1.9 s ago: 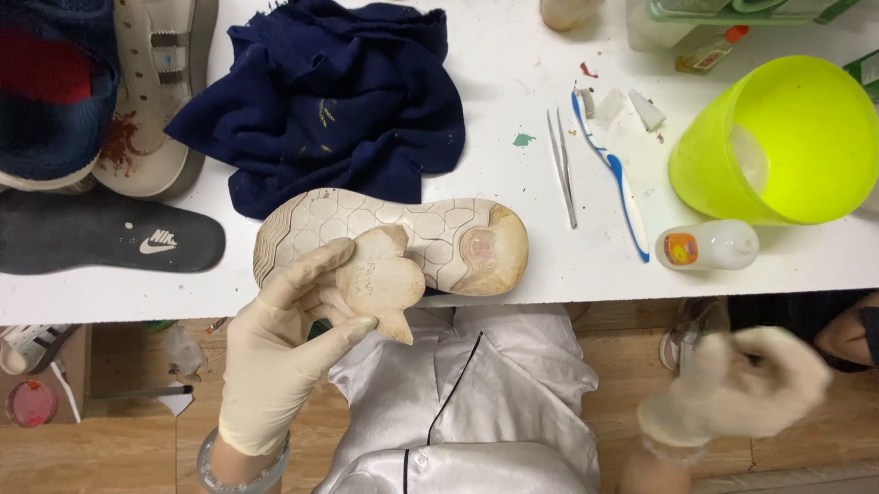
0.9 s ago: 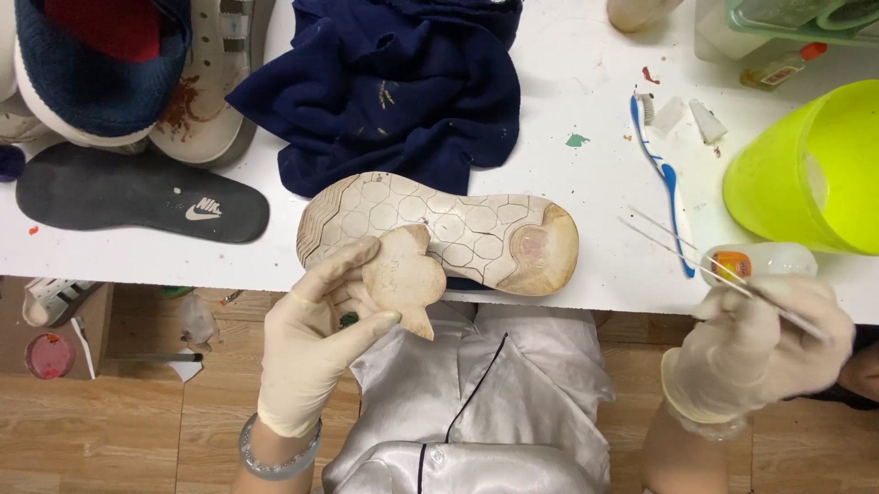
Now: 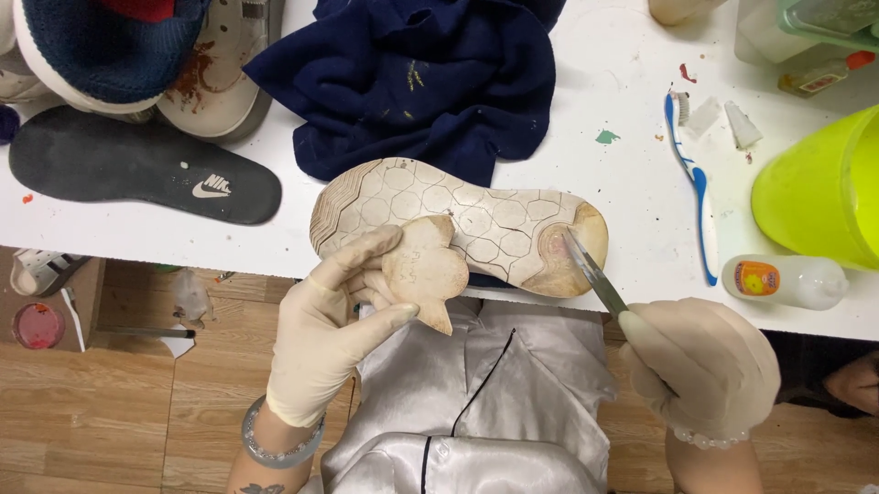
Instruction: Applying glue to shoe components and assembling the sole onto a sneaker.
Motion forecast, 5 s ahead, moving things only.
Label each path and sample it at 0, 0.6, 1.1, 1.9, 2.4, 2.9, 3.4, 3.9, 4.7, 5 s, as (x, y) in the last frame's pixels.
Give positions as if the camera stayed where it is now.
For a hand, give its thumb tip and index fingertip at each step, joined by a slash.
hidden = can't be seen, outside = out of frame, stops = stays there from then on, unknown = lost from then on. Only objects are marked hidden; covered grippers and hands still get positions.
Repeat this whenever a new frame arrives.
metal tweezers: (602, 285) (591, 301) (586, 302) (582, 301) (588, 304) (600, 279) (616, 281) (611, 283) (620, 279) (617, 290)
right hand: (644, 336)/(654, 348) (642, 375)/(645, 340) (627, 361)/(636, 348) (628, 360)/(638, 336) (642, 372)/(635, 334) (636, 339)/(645, 332) (660, 343)/(651, 319) (656, 343)/(647, 320) (664, 343)/(660, 316) (667, 349)/(665, 328)

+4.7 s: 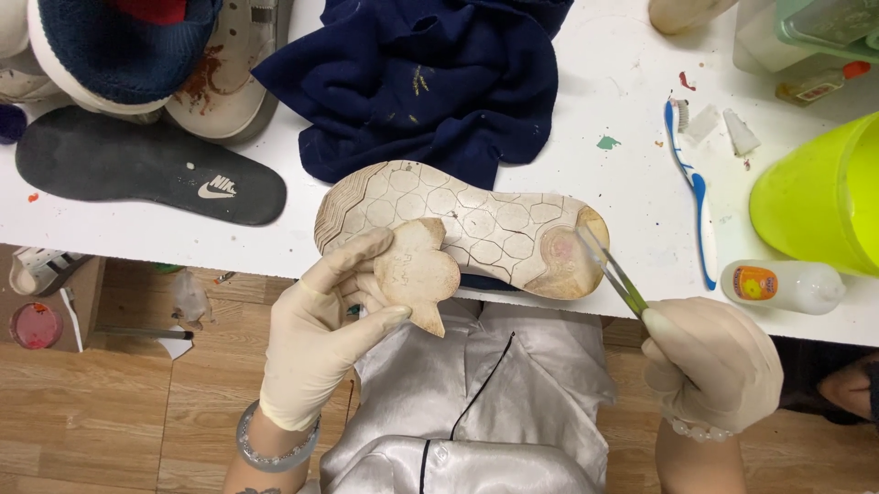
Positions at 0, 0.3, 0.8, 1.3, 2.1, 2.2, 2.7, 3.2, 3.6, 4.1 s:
metal tweezers: (621, 283) (618, 294) (604, 299) (636, 262) (641, 214) (645, 192) stops
beige rubber heel piece with red circle: (416, 274) (416, 274) (433, 272) (562, 261) (711, 301) (728, 305) (657, 280) (602, 262) (593, 260) (590, 260)
left hand: (408, 315)/(383, 240) (409, 316)/(383, 240) (423, 313)/(399, 236) (538, 277)/(568, 225) (629, 230)/(632, 258) (694, 239)/(685, 227) (600, 333)/(606, 275) (519, 298)/(502, 221) (515, 282)/(500, 223) (518, 282)/(502, 225)
right hand: (665, 345)/(660, 319) (668, 351)/(665, 331) (669, 362)/(671, 356) (666, 323)/(650, 312) (646, 286)/(696, 244) (715, 307)/(721, 228) (687, 287)/(676, 222) (623, 253)/(630, 230) (610, 252)/(626, 225) (599, 246)/(626, 221)

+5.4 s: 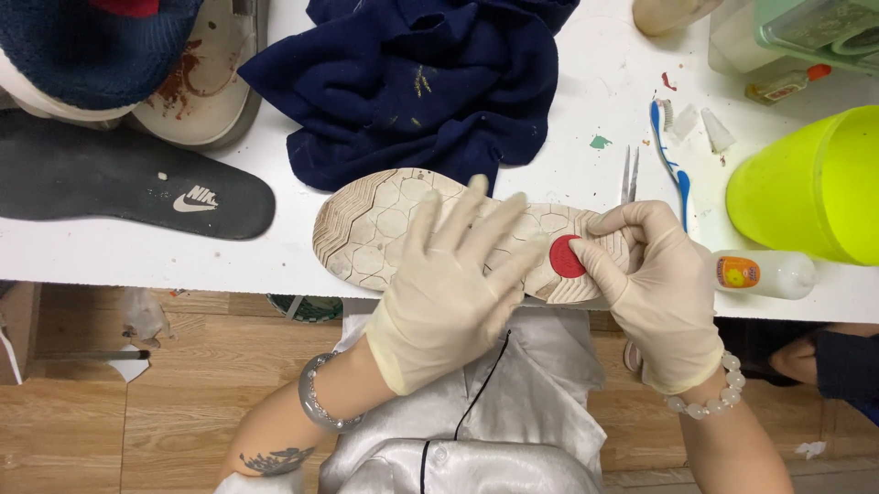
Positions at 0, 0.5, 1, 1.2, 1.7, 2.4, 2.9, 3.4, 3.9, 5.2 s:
left hand: (523, 282)/(540, 241) (535, 294)/(542, 239) (535, 298)/(541, 239) (536, 297)/(540, 241) (527, 291)/(536, 241) (531, 280)/(538, 240) (523, 287)/(538, 238) (523, 285)/(535, 241) (516, 289)/(534, 234) (521, 283)/(545, 230)
right hand: (578, 243)/(602, 231) (575, 240)/(600, 236) (574, 242)/(600, 238) (574, 243)/(600, 239) (586, 239)/(606, 244) (589, 240)/(607, 243) (585, 232)/(600, 240) (612, 239)/(633, 241) (585, 239)/(600, 243) (591, 237)/(600, 243)

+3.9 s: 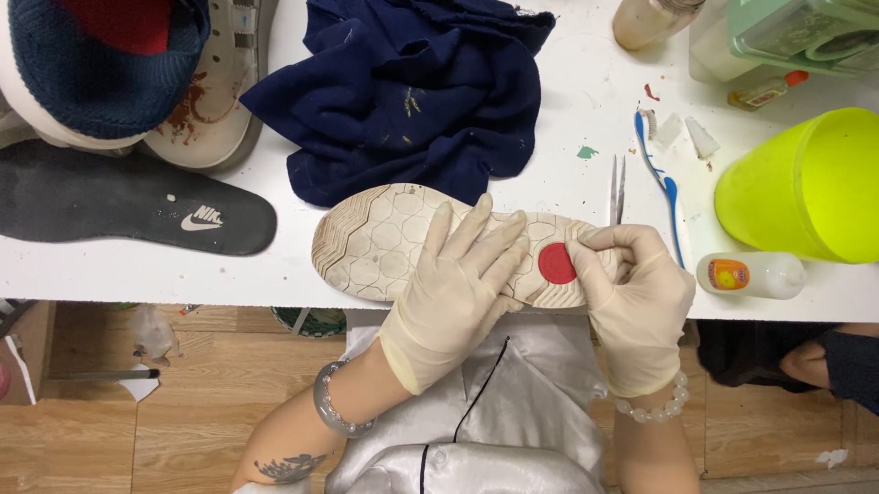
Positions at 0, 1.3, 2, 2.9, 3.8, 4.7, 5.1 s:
left hand: (511, 297)/(525, 243) (514, 290)/(534, 239) (508, 311)/(561, 256) (590, 290)/(571, 261) (591, 286)/(557, 277) (569, 265)/(551, 270) (570, 271)/(543, 290)
right hand: (574, 246)/(588, 250) (580, 244)/(589, 250) (580, 239)/(587, 246) (608, 235)/(592, 199) (539, 293)/(559, 243) (733, 331)/(749, 315) (739, 265)/(805, 270)

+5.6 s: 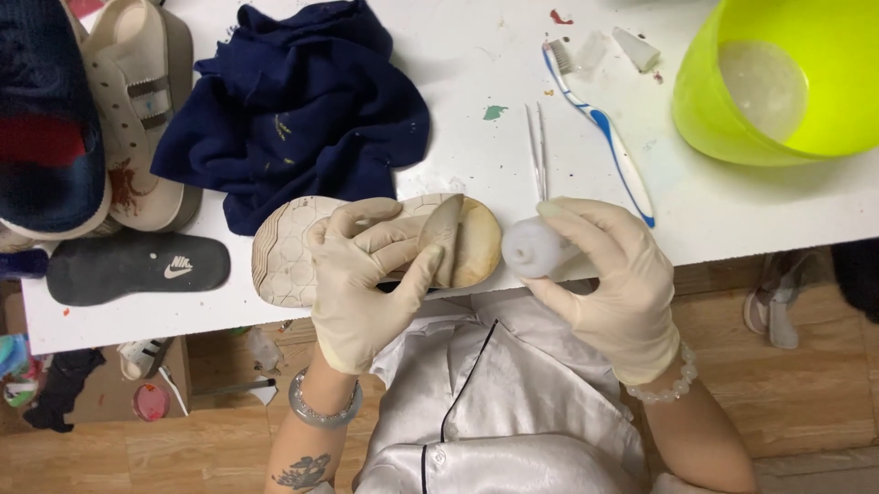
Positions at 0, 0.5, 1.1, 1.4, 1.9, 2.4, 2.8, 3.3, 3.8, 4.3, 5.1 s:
translucent glue bottle with orange label: (547, 247) (519, 230) (526, 236) (526, 241) (524, 240) (516, 233) (519, 226) (517, 221) stops
right hand: (522, 258)/(550, 216) (501, 237)/(498, 206) (517, 246)/(498, 216) (522, 250)/(498, 224) (522, 249)/(494, 226) (508, 238)/(481, 217) (509, 239)/(482, 199) (500, 239)/(479, 193) (512, 241)/(481, 194) (496, 240)/(477, 191) (486, 230)/(475, 180)

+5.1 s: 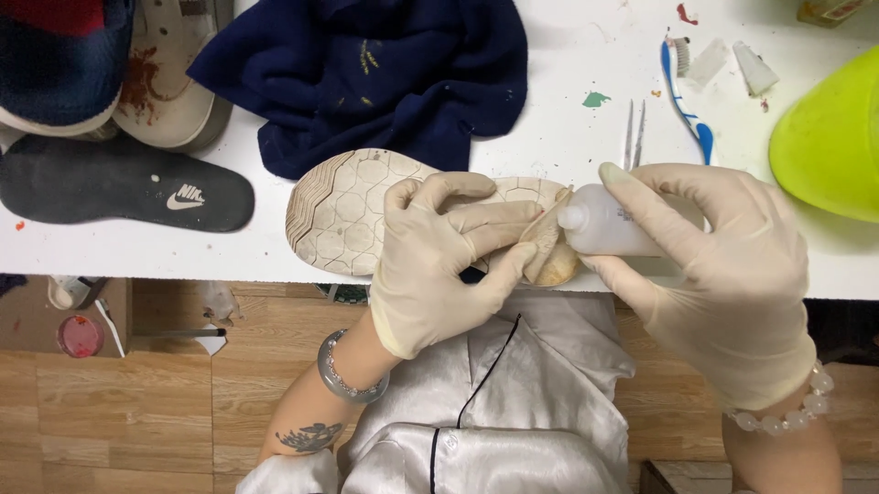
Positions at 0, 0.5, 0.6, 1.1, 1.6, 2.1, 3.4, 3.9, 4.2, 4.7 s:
translucent glue bottle with orange label: (622, 221) (635, 230) (630, 235) (620, 248) (621, 253) (622, 252) (633, 256) (622, 270) stops
beige rubber heel piece with red circle: (544, 233) (547, 234) (549, 233) (557, 230) (558, 229) (557, 230) (562, 229) stops
left hand: (532, 245)/(537, 234) (533, 244)/(538, 237) (533, 245)/(541, 235) (544, 252)/(544, 235) (548, 254)/(543, 235) (545, 257)/(542, 235) (552, 251)/(543, 235) stops
right hand: (589, 230)/(606, 176) (598, 241)/(619, 191) (591, 248)/(613, 198) (587, 261)/(604, 213) (592, 268)/(607, 218) (602, 269)/(604, 212) (593, 269)/(623, 208) (578, 285)/(604, 227) (581, 279)/(604, 229) (584, 280)/(602, 234)

